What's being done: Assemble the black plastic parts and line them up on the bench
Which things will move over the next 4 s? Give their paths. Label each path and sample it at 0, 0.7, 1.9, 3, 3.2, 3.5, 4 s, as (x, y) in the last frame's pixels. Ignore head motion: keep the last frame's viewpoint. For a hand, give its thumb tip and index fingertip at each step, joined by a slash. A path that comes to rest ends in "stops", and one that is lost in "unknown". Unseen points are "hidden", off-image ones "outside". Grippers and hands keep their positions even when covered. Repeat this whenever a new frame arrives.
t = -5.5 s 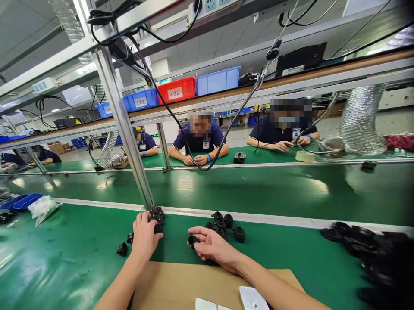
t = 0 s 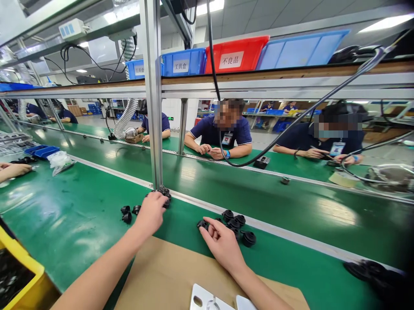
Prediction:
black plastic cup housing: (202, 226) (214, 216) stops
black plastic cup housing: (136, 210) (184, 212) (202, 225) (198, 228) stops
round black plastic insert: hidden hidden (164, 205) (188, 231) stops
left hand: (160, 210)/(166, 202) (178, 213)/(181, 214) (163, 210)/(172, 201) (194, 242)/(196, 233) (195, 243)/(196, 235) (195, 244)/(197, 235) (197, 242)/(197, 231)
right hand: (202, 227)/(201, 219) (195, 235)/(190, 223) (206, 222)/(198, 222) (197, 233)/(195, 225) stops

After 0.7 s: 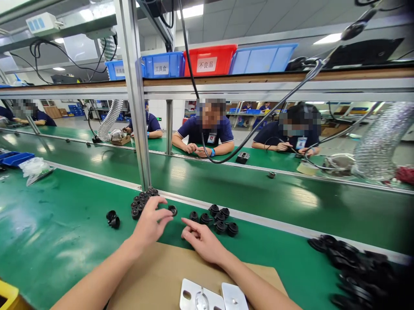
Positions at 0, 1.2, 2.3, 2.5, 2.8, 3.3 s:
black plastic cup housing: (172, 211) (190, 221) (186, 225) stops
round black plastic insert: hidden (153, 206) (177, 229) stops
left hand: (166, 212)/(170, 213) (152, 211)/(161, 201) (183, 239)/(184, 230) (184, 239)/(185, 232) (184, 240)/(186, 231) (185, 238)/(186, 228)
right hand: (184, 232)/(179, 221) (193, 218)/(186, 219) (185, 229)/(183, 222) stops

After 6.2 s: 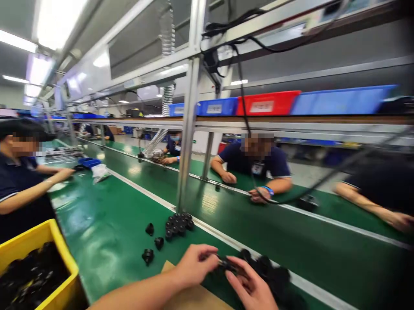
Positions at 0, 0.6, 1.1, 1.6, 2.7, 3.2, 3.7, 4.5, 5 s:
black plastic cup housing: (229, 265) (231, 271) (243, 267) (242, 264) hidden hidden hidden hidden hidden
round black plastic insert: (220, 262) (220, 268) (240, 267) hidden hidden hidden hidden hidden hidden
black plastic cup housing: (158, 243) (158, 243) (160, 243) (162, 244) (238, 271) (238, 269) (237, 272) (233, 269) (232, 272)
round black plastic insert: hidden hidden hidden hidden (178, 241) (212, 267) stops
left hand: (222, 261)/(219, 252) (222, 280)/(224, 258) (168, 239)/(170, 233) (156, 239)/(165, 234) (178, 248)/(181, 241) (218, 279)/(213, 267) (222, 279)/(222, 265) stops
right hand: (227, 272)/(225, 261) (229, 275)/(227, 265) (238, 270)/(240, 250) (229, 276)/(224, 269) (227, 278)/(225, 264) (228, 278)/(228, 263) (227, 279)/(225, 265) (229, 280)/(223, 263) (228, 281)/(223, 267)

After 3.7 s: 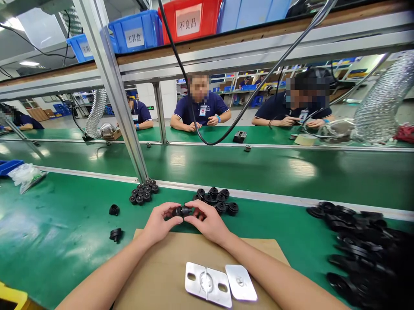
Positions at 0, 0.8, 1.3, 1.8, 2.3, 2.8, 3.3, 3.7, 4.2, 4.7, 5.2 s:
black plastic cup housing: (188, 211) (185, 211) (186, 212) (186, 215) (187, 213) (187, 211) (188, 210) (192, 203) (195, 199) hidden hidden
round black plastic insert: (178, 212) (176, 212) (176, 213) (177, 215) (178, 214) (180, 212) (183, 211) (189, 204) hidden hidden hidden
black plastic cup housing: (115, 210) (115, 210) (115, 210) (115, 210) (115, 210) (115, 210) (115, 210) (116, 209) (174, 212) (186, 213) (184, 214)
left hand: (182, 219)/(182, 208) (182, 219)/(183, 205) (181, 219)/(183, 207) (181, 222)/(184, 210) (181, 221)/(184, 206) (179, 214)/(180, 199) (172, 212)/(176, 197) (121, 207)/(118, 192) (172, 203)/(170, 194) (156, 197)/(161, 185) (162, 206)/(165, 193)
right hand: (186, 217)/(184, 207) (187, 217)/(181, 208) (186, 218)/(182, 210) (185, 217)/(188, 221) (186, 219)/(183, 210) (186, 216)/(183, 207) (186, 213)/(186, 208) (190, 208)/(189, 198) (182, 231)/(179, 213) (184, 221)/(182, 211) (184, 221)/(181, 209)

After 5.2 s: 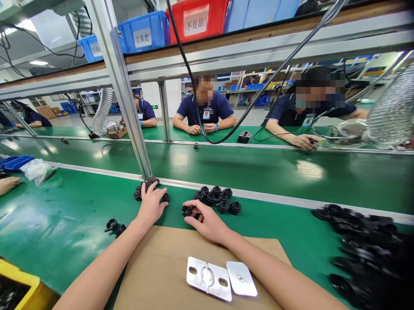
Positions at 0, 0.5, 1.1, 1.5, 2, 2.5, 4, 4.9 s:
round black plastic insert: (165, 198) (173, 205) (181, 209) (180, 209) (181, 210) stops
left hand: (165, 203)/(169, 191) (177, 211)/(175, 204) (184, 215)/(186, 203) (185, 215)/(187, 202) (184, 215)/(188, 203) (184, 216)/(186, 204) (184, 215)/(186, 206) (182, 219)/(185, 202)

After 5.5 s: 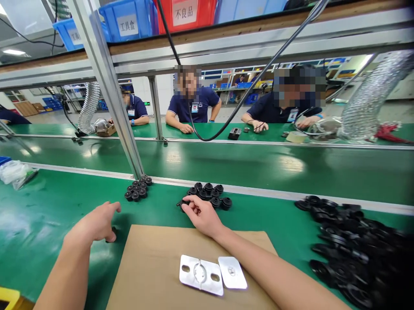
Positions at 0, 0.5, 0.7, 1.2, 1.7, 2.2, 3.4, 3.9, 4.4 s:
black plastic cup housing: (111, 234) (128, 217) (131, 214) (176, 211) (181, 216) (181, 217) (182, 208) stops
round black plastic insert: hidden hidden hidden hidden hidden (157, 195) (173, 208) stops
left hand: (107, 237)/(120, 214) (124, 222)/(137, 210) (128, 219)/(137, 212) (175, 211)/(175, 201) (163, 195)/(163, 182) (156, 198)/(162, 189) (177, 215)/(179, 201) (177, 216)/(181, 204) (177, 218)/(181, 205)
right hand: (184, 206)/(182, 202) (184, 206)/(181, 205) (184, 209)/(181, 208) (180, 219)/(178, 219) (178, 224)/(175, 211) (179, 224)/(174, 212) (183, 214)/(179, 202) (182, 215)/(176, 203) (183, 216)/(178, 208)

